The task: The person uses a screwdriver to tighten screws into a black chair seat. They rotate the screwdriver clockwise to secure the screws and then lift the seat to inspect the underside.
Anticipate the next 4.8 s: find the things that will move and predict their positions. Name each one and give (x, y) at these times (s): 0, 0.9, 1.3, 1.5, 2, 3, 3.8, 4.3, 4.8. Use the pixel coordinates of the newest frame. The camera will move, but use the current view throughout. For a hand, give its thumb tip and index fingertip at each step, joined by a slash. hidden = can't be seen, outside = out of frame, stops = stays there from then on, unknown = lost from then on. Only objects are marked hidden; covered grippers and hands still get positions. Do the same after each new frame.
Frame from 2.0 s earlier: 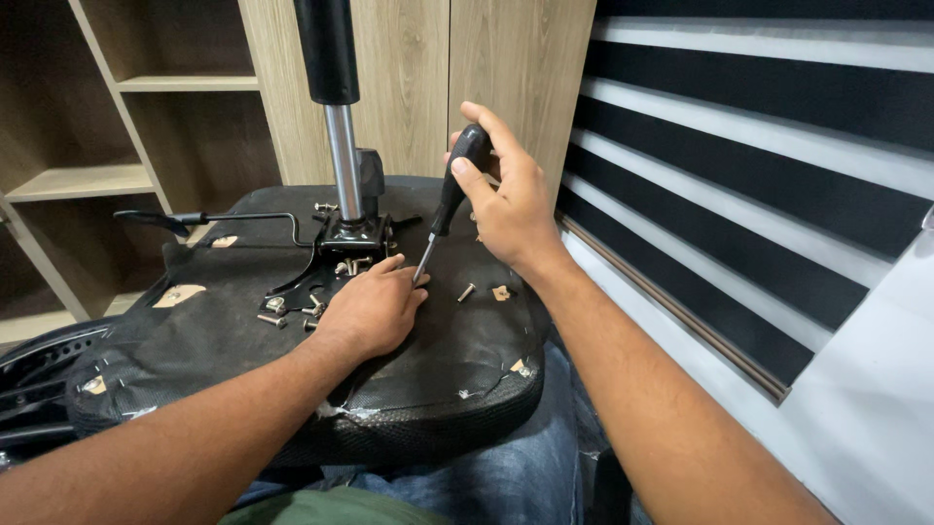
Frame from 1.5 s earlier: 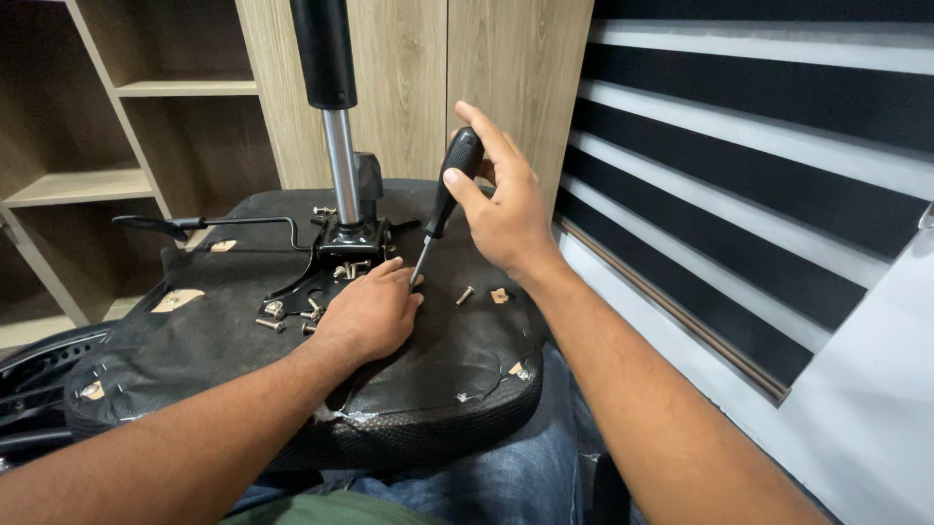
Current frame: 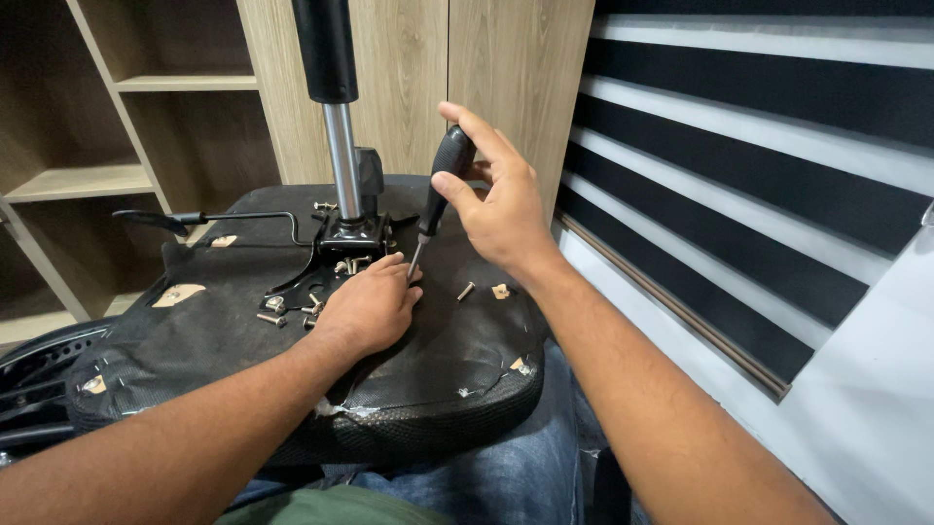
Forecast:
right hand: (433, 184)/(442, 108) (440, 181)/(439, 110) (429, 184)/(421, 108) (429, 181)/(427, 105) (437, 177)/(438, 106) (424, 181)/(427, 113) (427, 180)/(437, 111) stops

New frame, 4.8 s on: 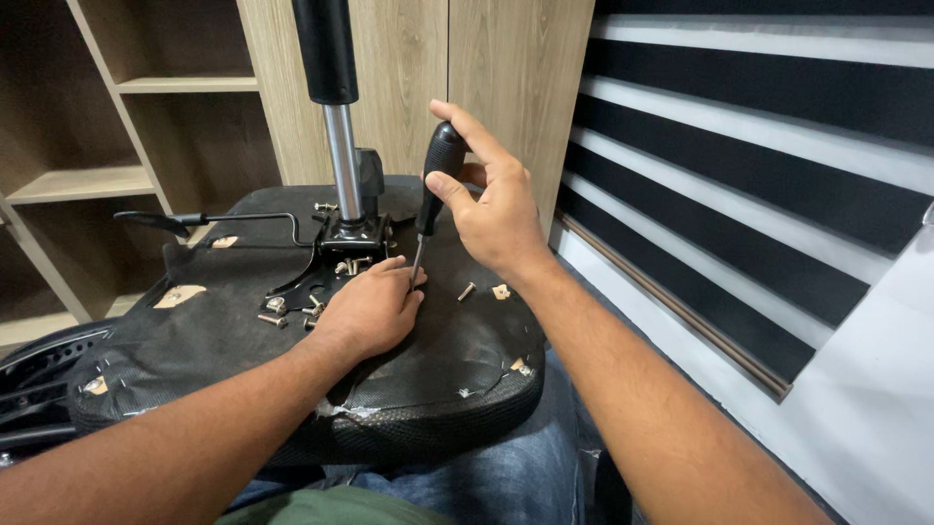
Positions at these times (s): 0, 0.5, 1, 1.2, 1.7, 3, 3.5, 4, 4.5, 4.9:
right hand: (429, 185)/(436, 107) (417, 184)/(430, 117) (415, 182)/(435, 117) (419, 187)/(429, 103) (412, 188)/(424, 116) (429, 183)/(449, 123) (437, 185)/(445, 126) (429, 184)/(436, 126) (436, 172)/(458, 101) (423, 176)/(445, 112)

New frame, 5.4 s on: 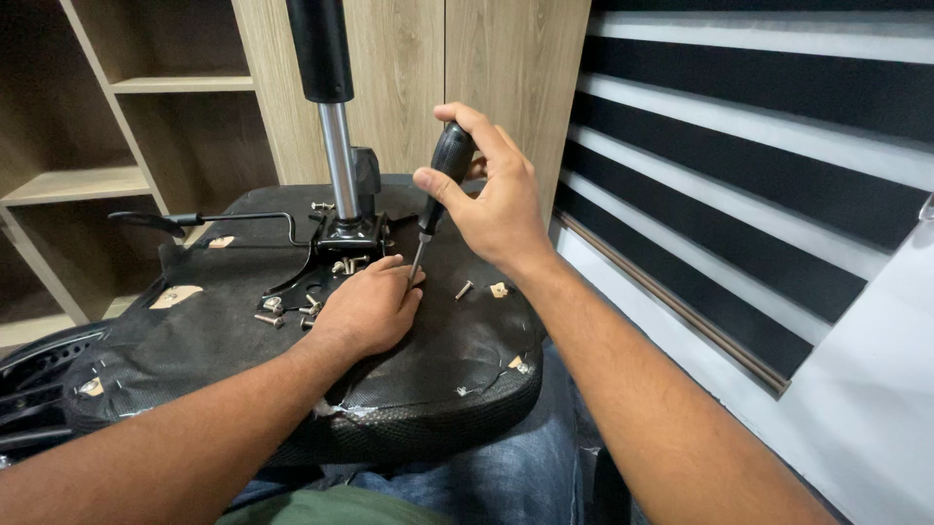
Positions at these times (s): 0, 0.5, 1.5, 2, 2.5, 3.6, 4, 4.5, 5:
right hand: (419, 179)/(438, 115) (423, 176)/(442, 115) (424, 177)/(432, 126) (433, 174)/(435, 93) (431, 171)/(439, 96) (417, 170)/(432, 121) (445, 167)/(443, 121) (444, 162)/(454, 111) (437, 165)/(448, 108)

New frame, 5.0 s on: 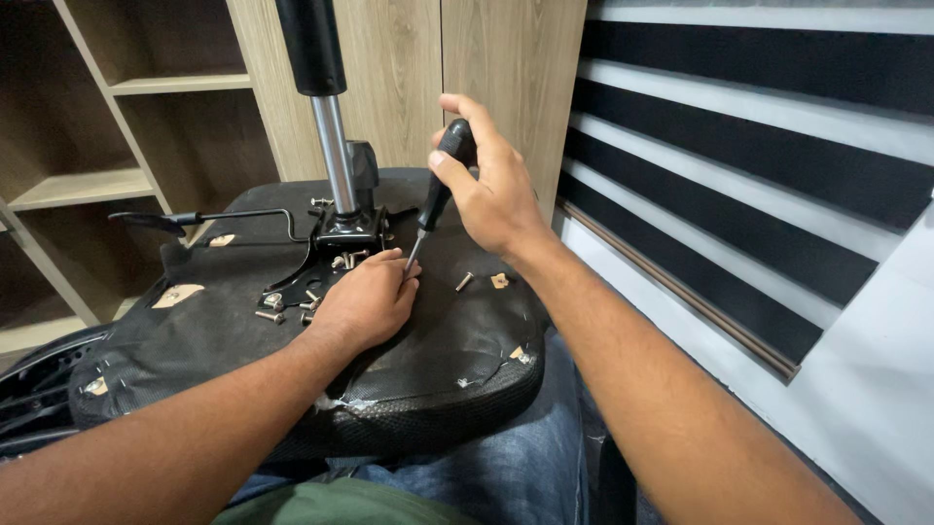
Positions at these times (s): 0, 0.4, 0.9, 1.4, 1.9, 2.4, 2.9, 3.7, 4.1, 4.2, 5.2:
black-handled screwdriver: (436, 195) (437, 197) (433, 198) (429, 199) (430, 198) (459, 182) (499, 183) (538, 235) (555, 304) (555, 311) (547, 326)
left hand: (412, 282)/(411, 271) (413, 282)/(412, 271) (412, 284)/(413, 271) (411, 283)/(412, 271) (414, 285)/(411, 273) (417, 292)/(414, 277) (440, 299)/(432, 282) (452, 318)/(444, 289) (380, 315)/(379, 283) (331, 313)/(327, 284) (93, 404)/(142, 370)
right hand: (432, 156)/(442, 96) (424, 159)/(443, 113) (421, 158)/(436, 121) (413, 160)/(430, 119) (423, 163)/(435, 114) (452, 143)/(467, 100) (499, 125)/(508, 102) (516, 177)/(515, 154) (498, 264)/(503, 252) (496, 272)/(506, 259) (492, 272)/(503, 292)

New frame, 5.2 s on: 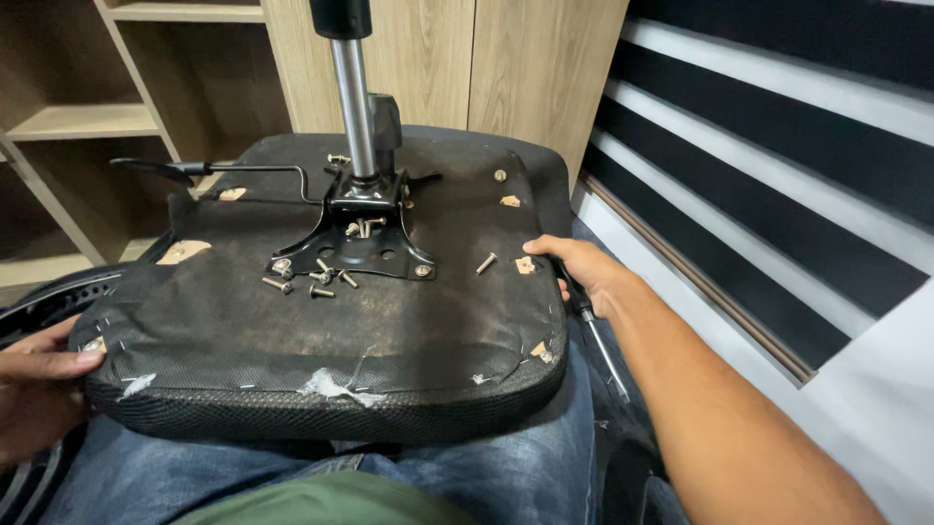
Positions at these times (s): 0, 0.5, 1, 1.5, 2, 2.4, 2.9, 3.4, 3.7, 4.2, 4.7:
black-handled screwdriver: (584, 308) (576, 294) (569, 307) (555, 329) (579, 326) (615, 278) (616, 272) (628, 299) (625, 302) (672, 340) (685, 304)
black chair seat with gas cylinder: (336, 277) (335, 248) (363, 225) (360, 242) (367, 265) (354, 270) (354, 277) (354, 279) (352, 274) (359, 284) (372, 292)
left hand: (98, 353)/(149, 318) (111, 285)/(151, 251) (170, 228)/(163, 197) (204, 237)/(188, 252) (269, 278)/(194, 258) (268, 295)/(192, 258) (251, 298)/(219, 257) (208, 291)/(196, 251) (202, 282)/(199, 249) (194, 270)/(204, 253) (341, 350)/(370, 304)
right hand: (528, 244)/(539, 267) (537, 230)/(543, 245) (543, 231)/(545, 247) (506, 261)/(516, 272) (503, 287)/(520, 291) (570, 219)/(580, 212) (577, 223)/(592, 207) (572, 238)/(581, 250) (576, 238)/(585, 255) (603, 286)/(616, 301) (619, 238)/(644, 246)

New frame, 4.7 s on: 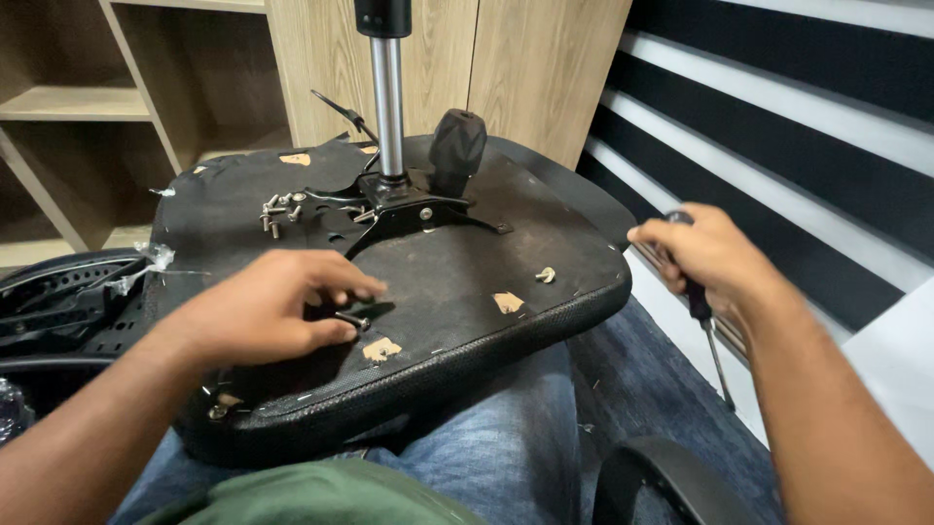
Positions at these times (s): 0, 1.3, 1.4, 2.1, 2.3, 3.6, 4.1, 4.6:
black-handled screwdriver: (699, 303) (462, 185) (455, 195) (443, 195) (437, 199) (424, 192) (428, 184) (427, 180)
silver screw: (353, 319) (399, 338) (398, 337) (402, 340) (402, 340) hidden hidden hidden
left hand: (351, 337)/(381, 291) (390, 343)/(400, 334) (390, 344)/(399, 336) (391, 344)/(405, 334) (391, 344)/(405, 336) (420, 329)/(424, 313) (421, 318)/(436, 294) (418, 318)/(440, 292)
right hand: (634, 235)/(658, 244) (476, 118)/(490, 68) (469, 126)/(478, 75) (471, 155)/(448, 103) (467, 170)/(438, 105) (403, 143)/(395, 57) (429, 116)/(422, 0) (435, 114)/(437, 16)

